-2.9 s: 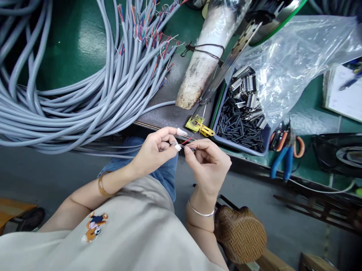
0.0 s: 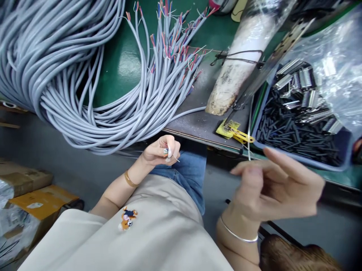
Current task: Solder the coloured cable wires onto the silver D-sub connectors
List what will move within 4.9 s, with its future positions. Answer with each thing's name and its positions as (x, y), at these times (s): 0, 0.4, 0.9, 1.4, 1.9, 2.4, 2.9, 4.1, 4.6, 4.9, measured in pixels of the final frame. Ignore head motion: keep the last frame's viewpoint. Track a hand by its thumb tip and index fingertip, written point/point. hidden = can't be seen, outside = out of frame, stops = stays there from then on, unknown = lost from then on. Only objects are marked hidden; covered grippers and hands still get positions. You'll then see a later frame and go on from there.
grey cable with coloured wire ends: (169, 154) (189, 143) (209, 150) (211, 151) (213, 152) (214, 152) (213, 153) (214, 144) (216, 140) (216, 135)
silver D-sub connector: hidden hidden hidden hidden hidden hidden hidden (284, 149) (230, 139) (226, 134)
thin silver solder wire: (250, 129) (241, 138) (234, 128) (235, 128) (237, 129) (286, 136) hidden (274, 113) (250, 118) (246, 118)
left hand: (170, 152)/(162, 151) (192, 146)/(182, 146) (221, 152)/(204, 153) (224, 157)/(207, 156) (220, 157)/(208, 155) (212, 154)/(212, 157) (222, 151)/(211, 152) (223, 146)/(208, 146) (226, 143)/(211, 144) (221, 136)/(212, 139)
right hand: (244, 164)/(266, 152) (230, 160)/(231, 159) (213, 153)/(212, 152) (214, 152)/(213, 154) (227, 151)/(219, 150) (256, 166)/(257, 160) (344, 120)/(342, 126) (296, 150)/(312, 165) (240, 151)/(241, 154) (230, 146)/(234, 153)

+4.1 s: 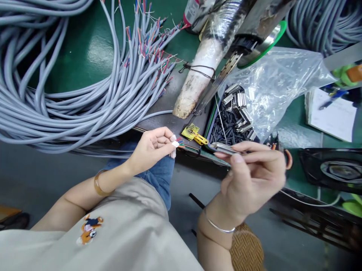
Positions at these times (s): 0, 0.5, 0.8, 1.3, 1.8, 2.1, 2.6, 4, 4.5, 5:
grey cable with coloured wire ends: (178, 143) (180, 140) (181, 136) (184, 132) (185, 130) (184, 132) (183, 131) (183, 132) (183, 130) (182, 129)
silver D-sub connector: (225, 149) (191, 140) (188, 135) (190, 131) (192, 129) (190, 131) stops
thin silver solder wire: (221, 120) (206, 123) (203, 123) (203, 121) (202, 121) (203, 121) (203, 122) (200, 123) hidden hidden
left hand: (185, 145)/(173, 145) (187, 142)/(176, 143) (184, 137)/(177, 139) (186, 132)/(178, 136) (187, 132)/(179, 136) (189, 133)/(180, 136) (185, 133)/(178, 136) (186, 135)/(178, 136) (186, 133)/(178, 135) (182, 131)/(177, 136)
right hand: (231, 150)/(239, 161) (198, 150)/(198, 153) (191, 146)/(193, 152) (191, 143)/(194, 146) (191, 141)/(193, 143) (191, 143)/(192, 146) (191, 143)/(193, 145) (190, 140)/(191, 141) stops

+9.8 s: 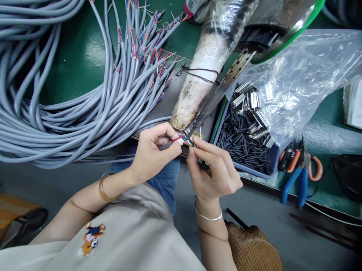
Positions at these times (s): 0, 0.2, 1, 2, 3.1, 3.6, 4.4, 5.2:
left hand: (185, 143)/(176, 145) (183, 144)/(174, 145) (185, 144)/(173, 143) (187, 150)/(174, 147) (186, 143)/(175, 142) (190, 142)/(175, 141) (186, 144)/(174, 143) (191, 141)/(173, 142)
right hand: (187, 149)/(190, 152) (185, 152)/(185, 156) (188, 147)/(189, 151) (187, 150)/(187, 154) (186, 147)/(188, 148) (185, 148)/(188, 154) (204, 156)/(209, 153) (186, 149)/(187, 152)

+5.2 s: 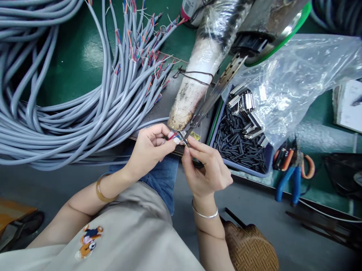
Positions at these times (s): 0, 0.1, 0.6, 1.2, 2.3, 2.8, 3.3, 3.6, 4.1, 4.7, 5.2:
grey cable with coloured wire ends: (174, 137) (174, 137) (173, 136) (173, 135) (174, 161) (176, 167) (181, 161) (173, 154) (175, 152) (174, 147) (167, 150)
silver D-sub connector: (183, 138) (183, 138) (182, 138) (181, 137) (186, 162) (186, 160) (189, 154) (182, 151) (183, 148) (181, 143) (177, 148)
thin silver solder wire: hidden hidden hidden hidden (205, 138) (213, 139) (202, 135) (216, 141) (204, 137) stops
left hand: (188, 141)/(171, 143) (191, 141)/(171, 143) (195, 143)/(173, 143) (191, 142)/(173, 142) (175, 167)/(172, 161) (175, 171)/(181, 176) (180, 166)/(180, 164) (173, 159)/(171, 152) (175, 164)/(174, 157) (176, 151)/(173, 149) (160, 157)/(162, 156)
right hand: (183, 149)/(184, 152) (183, 149)/(184, 151) (184, 148)/(185, 151) (181, 147)/(181, 150) (183, 175)/(186, 181) (193, 165)/(195, 170) (198, 162)/(198, 162) (243, 176)/(263, 173) (189, 159)/(189, 161) (186, 157)/(187, 161) (183, 161)/(184, 168)

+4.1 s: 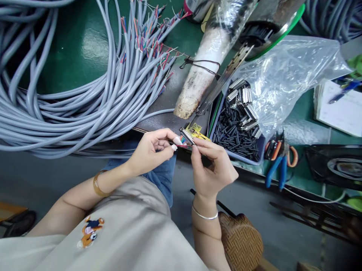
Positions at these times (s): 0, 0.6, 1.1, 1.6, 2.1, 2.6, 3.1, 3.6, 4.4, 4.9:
grey cable with coloured wire ends: (181, 141) (179, 136) (174, 138) (179, 136) (182, 129) (183, 127) (183, 126) (183, 126) (184, 125) (182, 137)
silver D-sub connector: (188, 137) (186, 133) (183, 137) (185, 134) (188, 130) (189, 128) (189, 128) (189, 128) (191, 126) (189, 134)
thin silver solder wire: (209, 126) (208, 122) (208, 123) (205, 123) (208, 121) (206, 120) hidden hidden hidden (203, 121)
left hand: (180, 152)/(180, 145) (182, 139)/(178, 138) (166, 145)/(169, 144) (188, 144)/(174, 141) (184, 134)/(178, 136) (186, 132)/(180, 135) (186, 132)/(179, 136) (188, 131)/(180, 135) (187, 131)/(179, 133) (186, 143)/(178, 143)
right hand: (193, 147)/(194, 149) (190, 146)/(192, 149) (187, 149)/(190, 155) (188, 147)/(191, 151) (190, 143)/(193, 148) (191, 140)/(194, 145) (191, 139)/(194, 142) (190, 138)/(194, 142) (189, 136)/(191, 137) (196, 146)/(199, 148)

